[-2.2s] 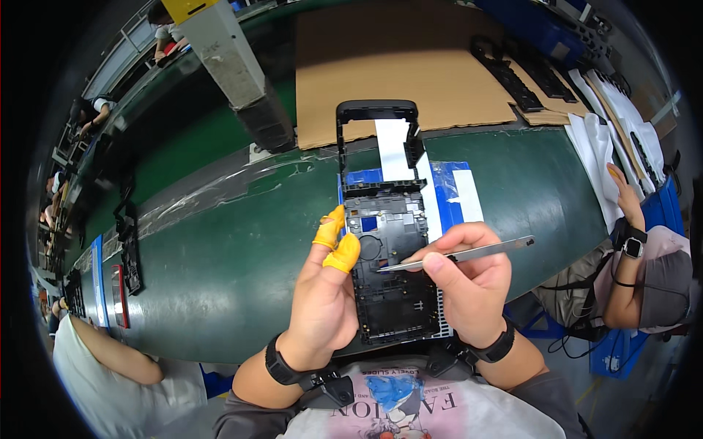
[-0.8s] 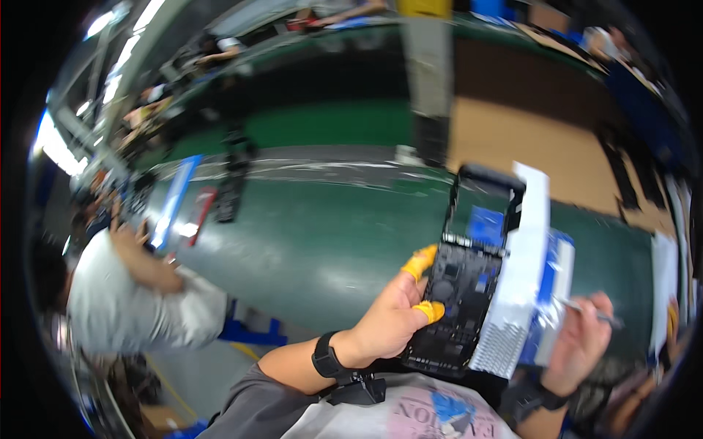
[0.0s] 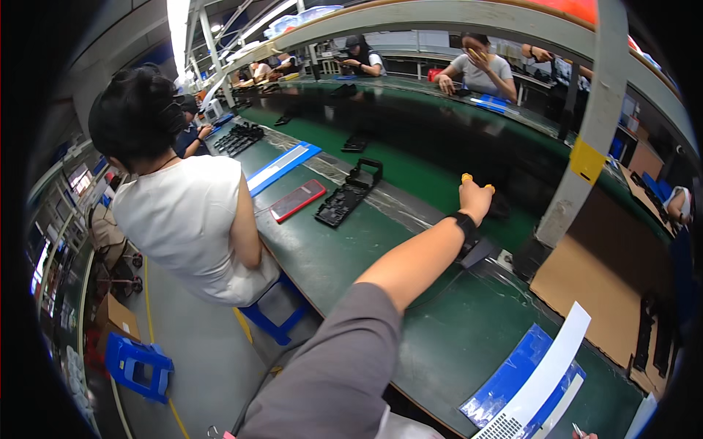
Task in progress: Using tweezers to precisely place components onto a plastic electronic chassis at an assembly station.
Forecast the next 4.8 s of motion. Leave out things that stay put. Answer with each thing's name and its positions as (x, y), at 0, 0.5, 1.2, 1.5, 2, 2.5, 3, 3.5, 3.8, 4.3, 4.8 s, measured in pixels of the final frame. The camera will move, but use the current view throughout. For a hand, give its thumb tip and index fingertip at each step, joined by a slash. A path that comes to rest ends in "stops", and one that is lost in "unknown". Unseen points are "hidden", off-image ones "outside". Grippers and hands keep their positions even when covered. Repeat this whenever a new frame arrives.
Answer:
metal tweezers: (578, 431) outside outside outside (563, 436) (543, 434) (540, 434) (551, 425) (547, 418) (549, 417) (540, 430)
black plastic chassis: (492, 200) (468, 189) stops
black plastic chassis: (645, 333) (645, 333) (618, 313) (529, 355) (500, 374) (541, 349) (539, 345) (537, 365) (538, 365) (540, 364) (538, 335)
left hand: (486, 187)/(473, 181) (517, 323)/(528, 312) (624, 300)/(619, 292) (525, 323)/(529, 328) (491, 360)/(499, 353) (525, 338)/(532, 319) (526, 351)/(533, 324) (529, 358)/(537, 346) (531, 359)/(538, 346) (525, 387)/(541, 348) (529, 348)/(534, 313)
right hand: (585, 438)/(589, 433) (574, 435)/(579, 430) outside outside (563, 429)/(564, 421) (530, 426)/(536, 422) (522, 426)/(530, 421) (539, 422)/(551, 413) (535, 413)/(545, 405) (535, 412)/(546, 402) (526, 424)/(536, 417)

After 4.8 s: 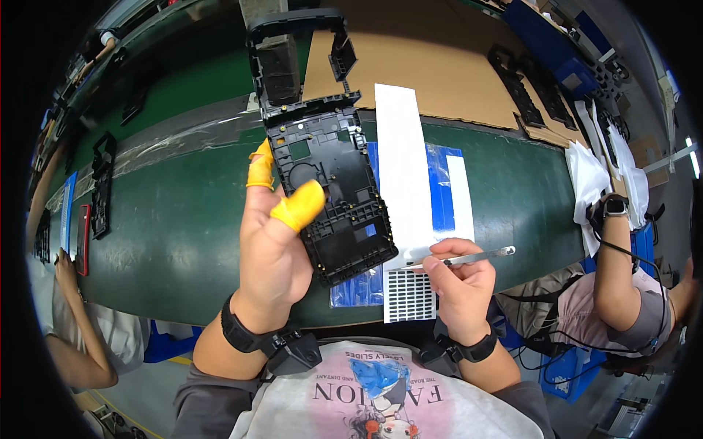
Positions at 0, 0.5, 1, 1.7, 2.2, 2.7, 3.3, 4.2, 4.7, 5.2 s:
metal tweezers: (457, 260) (463, 261) (469, 261) (448, 241) (450, 237) (522, 260) (525, 269) (505, 271) (495, 272) (498, 251)
black plastic chassis: (322, 159) (312, 160) (384, 204) (379, 204) (380, 198) (253, 235) (225, 66) (168, 82) stops
left hand: (312, 189)/(301, 135) (281, 171)/(283, 137) (354, 206)/(358, 174) (356, 211)/(362, 180) (356, 210)/(360, 176) (234, 271)/(227, 220) (212, 92)/(212, 82) (284, 169)/(282, 130) (264, 153)/(279, 138) (275, 183)/(283, 147)
right hand: (431, 264)/(437, 247) (433, 266)/(437, 249) (448, 268)/(458, 241) (424, 245)/(430, 222) (422, 241)/(430, 218) (514, 259)/(520, 244) (507, 267)/(512, 256) (509, 250)/(517, 240) (512, 256)/(518, 251) (510, 251)/(519, 234)

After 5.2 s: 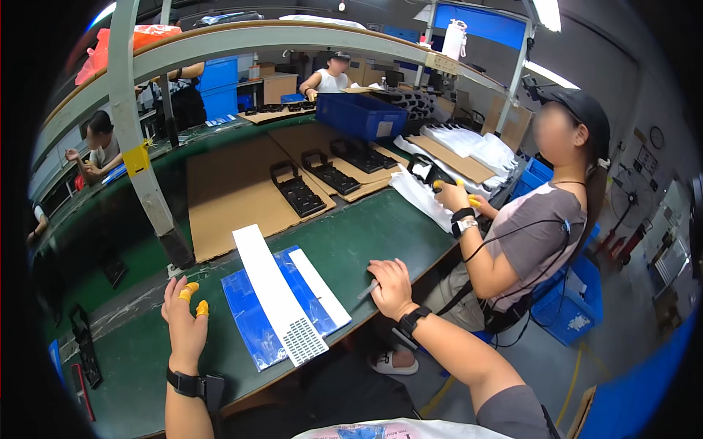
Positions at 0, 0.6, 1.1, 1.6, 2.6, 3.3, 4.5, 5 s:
metal tweezers: (368, 290) (366, 286) (376, 294) (383, 292) hidden (386, 301) hidden (361, 258)
left hand: (199, 315)/(194, 291) (249, 350)/(244, 325) (224, 324)/(217, 303) (223, 324)/(222, 307) (207, 316)/(207, 305) (207, 319)/(206, 308) (333, 410)/(323, 405) (336, 342)/(329, 337)
right hand: (377, 284)/(373, 269) (376, 286)/(372, 274) (383, 291)/(379, 282) (388, 292)/(385, 281) (388, 291)/(383, 277) (386, 295)/(381, 280) (351, 245)/(353, 233) (361, 263)/(362, 259)

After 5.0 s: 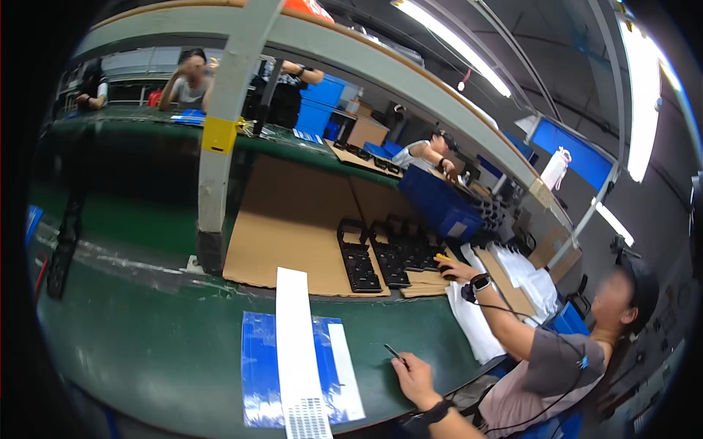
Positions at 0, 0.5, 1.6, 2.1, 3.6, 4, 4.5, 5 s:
metal tweezers: (398, 356) (386, 360) (409, 308) (396, 306) (379, 373) (382, 371) (347, 368) (348, 368)
black plastic chassis: (358, 258) (358, 258) (358, 258) (350, 246) (281, 323) (293, 335) stops
left hand: (319, 405)/(315, 396) (268, 422)/(267, 409) (328, 314)/(320, 308) (341, 239)/(335, 230) (260, 329)/(268, 314) (278, 340)/(284, 329) (281, 343)/(286, 330) (282, 345)/(286, 331)
right hand: (396, 361)/(398, 357) (389, 362)/(390, 360) (420, 289)/(398, 302) (385, 304)/(378, 301) (361, 379)/(364, 372) (375, 376)/(378, 364) (334, 372)/(339, 358) (333, 371)/(338, 357)

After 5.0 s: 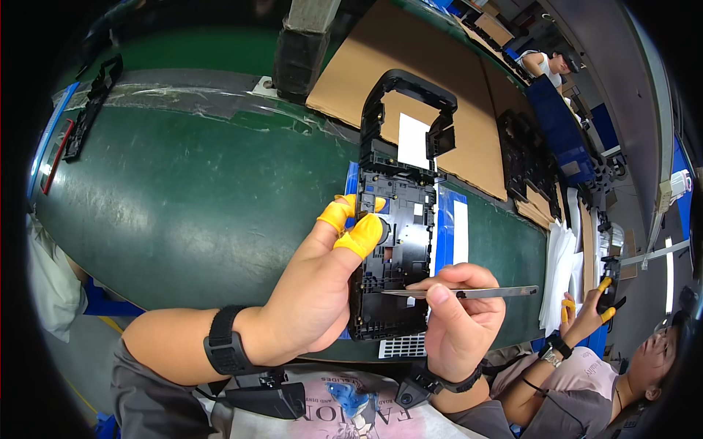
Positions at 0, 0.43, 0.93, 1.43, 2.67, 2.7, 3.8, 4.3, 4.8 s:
metal tweezers: (459, 293) (459, 290) (504, 302) (469, 305) (488, 237) (486, 237) (477, 264) stops
black plastic chassis: (397, 214) (396, 210) (402, 210) (401, 211) (415, 212) (415, 214) (442, 218) (443, 216) (438, 222)
left hand: (376, 227)/(385, 203) (370, 221)/(382, 198) (386, 263)/(371, 190) (360, 229)/(359, 182) (369, 275)/(361, 192) (369, 276)/(362, 193) (401, 304)/(391, 194) (403, 306)/(392, 195) (405, 262)/(389, 202)
right hand: (436, 291)/(449, 271) (430, 287)/(445, 267) (490, 297)/(496, 285) (436, 306)/(439, 293) (473, 237)/(473, 225) (473, 237)/(473, 224) (453, 266)/(459, 249) (452, 267)/(457, 245) (444, 267)/(449, 247)

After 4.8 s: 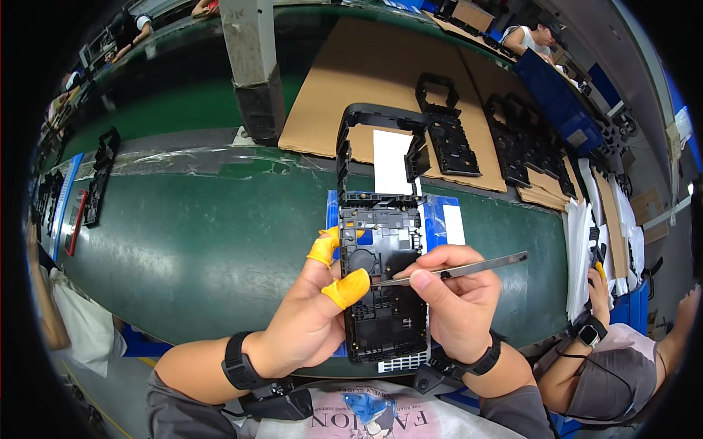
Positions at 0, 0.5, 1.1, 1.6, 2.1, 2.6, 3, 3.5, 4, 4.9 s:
metal tweezers: (450, 272) (514, 231) (513, 232) (496, 226) (511, 268) (512, 218) (483, 300) (481, 299) (479, 299) hidden
black plastic chassis: (382, 239) (329, 260) (134, 158) hidden hidden hidden hidden (189, 92) stops
black plastic chassis: (447, 131) (447, 131) (447, 131) (447, 131) (447, 131) (444, 122) (391, 198) (378, 225) (369, 213) hidden
left hand: (369, 281)/(358, 224) (325, 303)/(327, 240) (111, 166)/(121, 144) (198, 73)/(204, 74) (193, 60)/(201, 31) (433, 117)/(421, 112) (331, 191)/(346, 168) (325, 233)/(332, 205) (313, 226)/(324, 196) unknown
right hand: (419, 279)/(421, 258) (505, 224)/(502, 214) (494, 226)/(486, 214) (472, 220)/(471, 210) (482, 259)/(485, 241) (497, 206)/(492, 197) (457, 302)/(460, 292) stops

